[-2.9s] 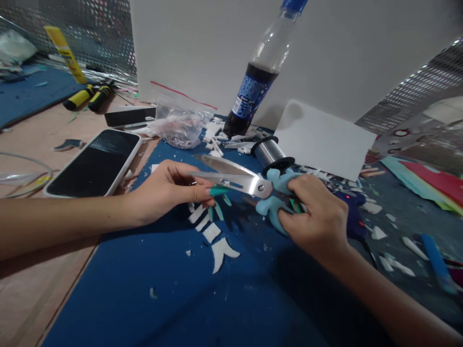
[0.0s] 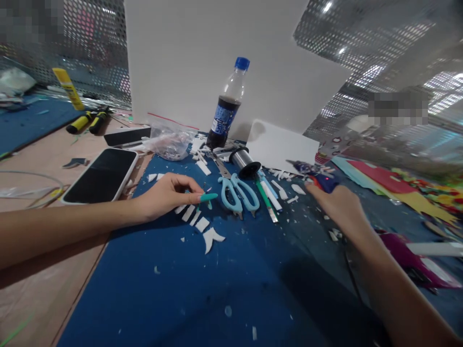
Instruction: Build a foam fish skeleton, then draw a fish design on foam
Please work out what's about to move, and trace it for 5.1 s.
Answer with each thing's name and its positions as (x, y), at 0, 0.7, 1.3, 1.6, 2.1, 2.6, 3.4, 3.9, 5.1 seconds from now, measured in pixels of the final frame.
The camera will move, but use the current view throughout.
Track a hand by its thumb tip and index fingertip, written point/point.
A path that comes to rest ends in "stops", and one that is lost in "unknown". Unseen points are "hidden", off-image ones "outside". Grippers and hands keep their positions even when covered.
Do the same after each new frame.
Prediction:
dark blue hot glue gun: hidden (274, 187) (266, 189) stops
left hand: (206, 198)/(203, 199) (209, 203)/(205, 209) stops

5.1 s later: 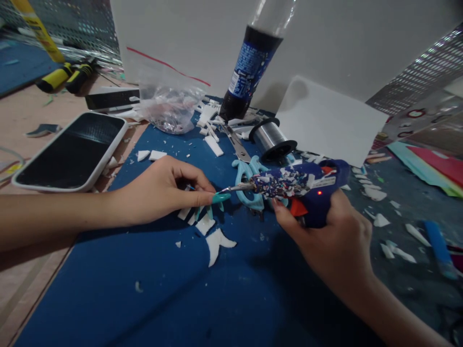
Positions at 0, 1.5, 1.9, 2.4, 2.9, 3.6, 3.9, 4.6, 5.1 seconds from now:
dark blue hot glue gun: (307, 182) (304, 183) (307, 181) (307, 182) (366, 151) (356, 183) (352, 195) stops
thin white foam sliver: (224, 190) (224, 189) (223, 185) (225, 189) (226, 198) (216, 191) (213, 190) (215, 169) (220, 189)
left hand: (217, 197)/(214, 203) (217, 197)/(216, 202) (218, 195)/(215, 199) (219, 199)/(216, 203) (218, 202)/(218, 205) (212, 201)/(209, 196) (213, 204)/(209, 199) (207, 186)/(205, 182) (209, 200)/(210, 201)
right hand: (278, 195)/(306, 208) (274, 197)/(300, 204) (281, 194)/(307, 206) (274, 196)/(295, 194) (328, 170)/(353, 186) (322, 169)/(312, 169) (222, 166)/(204, 164) (242, 154)/(237, 158) (244, 162)/(242, 180)

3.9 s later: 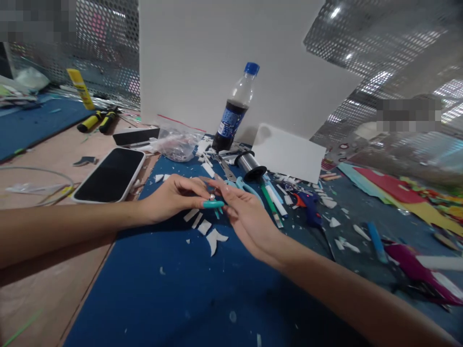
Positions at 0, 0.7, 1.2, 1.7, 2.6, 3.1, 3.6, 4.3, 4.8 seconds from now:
thin white foam sliver: (213, 197) (213, 185) (216, 198) (217, 210) (218, 208) (218, 210) stops
left hand: (213, 205)/(210, 202) (208, 196)/(208, 193) (209, 205)/(211, 204) (211, 217)/(209, 217) (214, 215)/(212, 217) (215, 216)/(211, 218) (213, 218)/(209, 220) stops
right hand: (218, 183)/(208, 182) (228, 176)/(225, 178) (230, 181)/(229, 192) (220, 193)/(223, 192) (219, 194)/(221, 193) (218, 195)/(222, 193) (217, 196)/(222, 193) (217, 196)/(222, 191) (217, 197)/(220, 190)

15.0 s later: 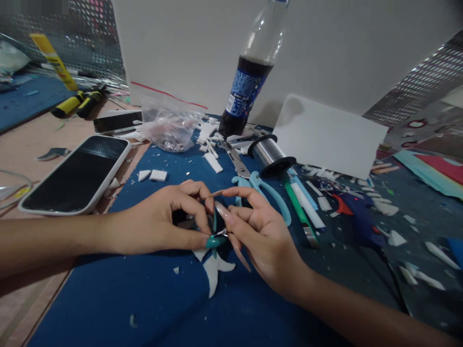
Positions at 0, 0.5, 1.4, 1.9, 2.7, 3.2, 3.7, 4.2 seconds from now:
left hand: (215, 244)/(207, 247) (214, 244)/(207, 247) (213, 243)/(206, 248) (213, 244)/(206, 248) (213, 243)/(207, 246) (213, 246)/(209, 245) (214, 243)/(213, 241) (211, 239)/(205, 233)

